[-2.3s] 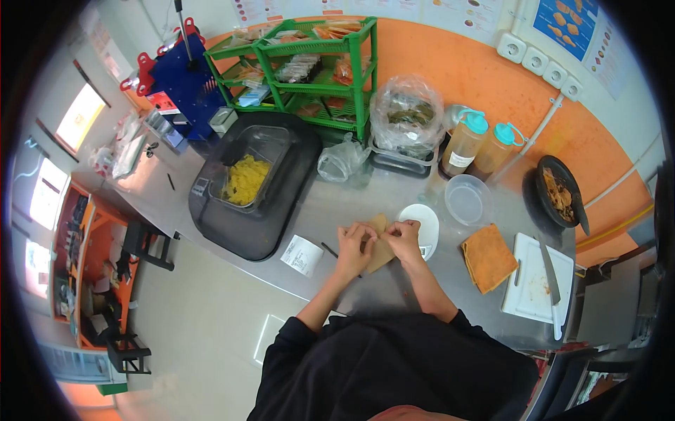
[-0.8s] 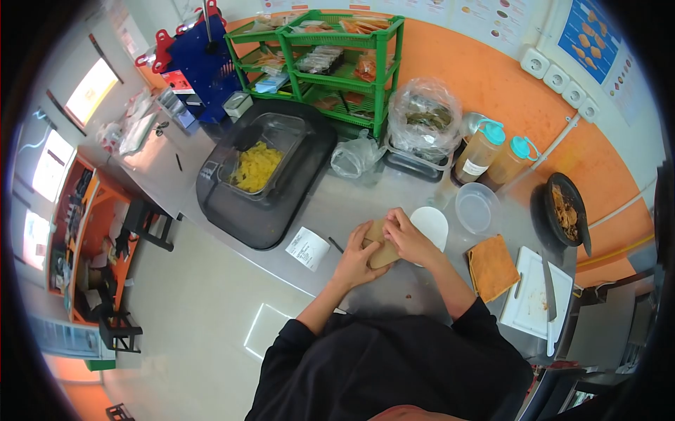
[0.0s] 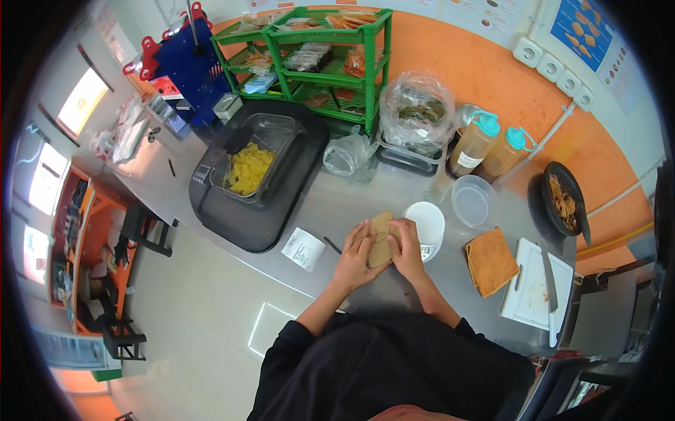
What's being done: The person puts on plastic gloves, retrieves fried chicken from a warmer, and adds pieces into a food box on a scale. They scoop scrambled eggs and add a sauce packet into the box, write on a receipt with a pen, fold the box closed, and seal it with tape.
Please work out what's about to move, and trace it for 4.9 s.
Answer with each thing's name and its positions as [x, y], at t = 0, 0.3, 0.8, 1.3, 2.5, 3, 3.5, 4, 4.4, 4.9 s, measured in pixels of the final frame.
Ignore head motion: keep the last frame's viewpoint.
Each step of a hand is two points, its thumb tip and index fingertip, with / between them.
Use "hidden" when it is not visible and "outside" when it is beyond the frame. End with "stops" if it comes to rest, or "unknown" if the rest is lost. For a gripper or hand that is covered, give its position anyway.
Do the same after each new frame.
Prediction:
brown cardboard food box: [379, 241] [380, 240] [382, 240] [383, 241] [382, 242] [354, 242] [207, 324] [133, 280] [111, 203] [123, 170]
white paper receipt: [303, 249] [303, 249] [303, 249] [303, 249] [303, 249] [303, 249] [285, 250] [188, 226] hidden hidden
left hand: [387, 260]/[373, 231] [388, 259]/[375, 233] [377, 239]/[375, 230] [378, 238]/[376, 233] [376, 250]/[361, 208] [358, 271]/[329, 226] [225, 338]/[193, 329] [141, 289]/[127, 283] [114, 214]/[107, 204] [122, 180]/[123, 168]
right hand: [388, 235]/[389, 224] [389, 236]/[386, 230] [389, 236]/[391, 228] [388, 229]/[393, 227] [402, 247]/[408, 237] [368, 271]/[372, 264] [260, 257]/[260, 249] [165, 226]/[170, 228] [174, 140]/[184, 130] [170, 126]/[179, 122]

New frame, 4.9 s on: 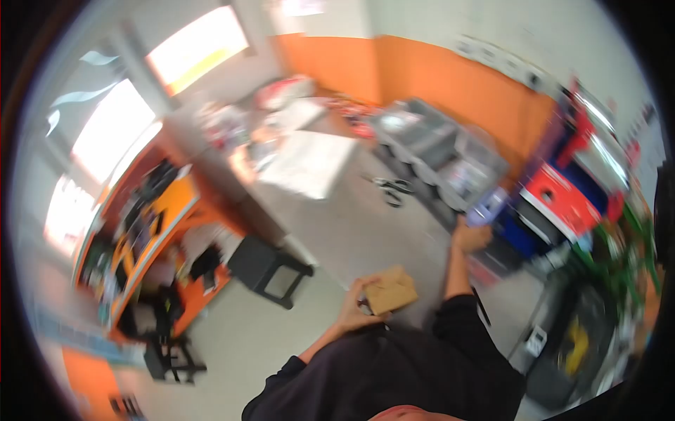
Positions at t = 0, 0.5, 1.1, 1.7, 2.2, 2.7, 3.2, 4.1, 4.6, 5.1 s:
brown cardboard food box: [389, 290] [426, 261] [461, 258] [463, 258] [463, 260] [462, 258] [458, 262] [450, 278] [451, 273] [452, 273]
lavender tape dispenser: [487, 207] [482, 217] stops
strip of clear tape: hidden hidden [478, 241] [466, 280] [464, 279] [469, 263] [470, 258] [460, 275] hidden hidden
left hand: [389, 314]/[381, 279] [411, 279]/[421, 246] [445, 277]/[461, 245] [446, 276]/[464, 248] [447, 273]/[463, 246] [445, 273]/[462, 242] [439, 276]/[458, 242] [429, 286]/[450, 254] [430, 285]/[451, 252] [430, 288]/[451, 244]
right hand: [461, 215]/[485, 224] [467, 232]/[488, 231] [481, 236]/[483, 242] [458, 272]/[460, 281] [453, 276]/[456, 286] [462, 275]/[469, 263] [468, 255]/[472, 250] [463, 259]/[462, 259] [481, 249]/[479, 248] [466, 267]/[470, 257]

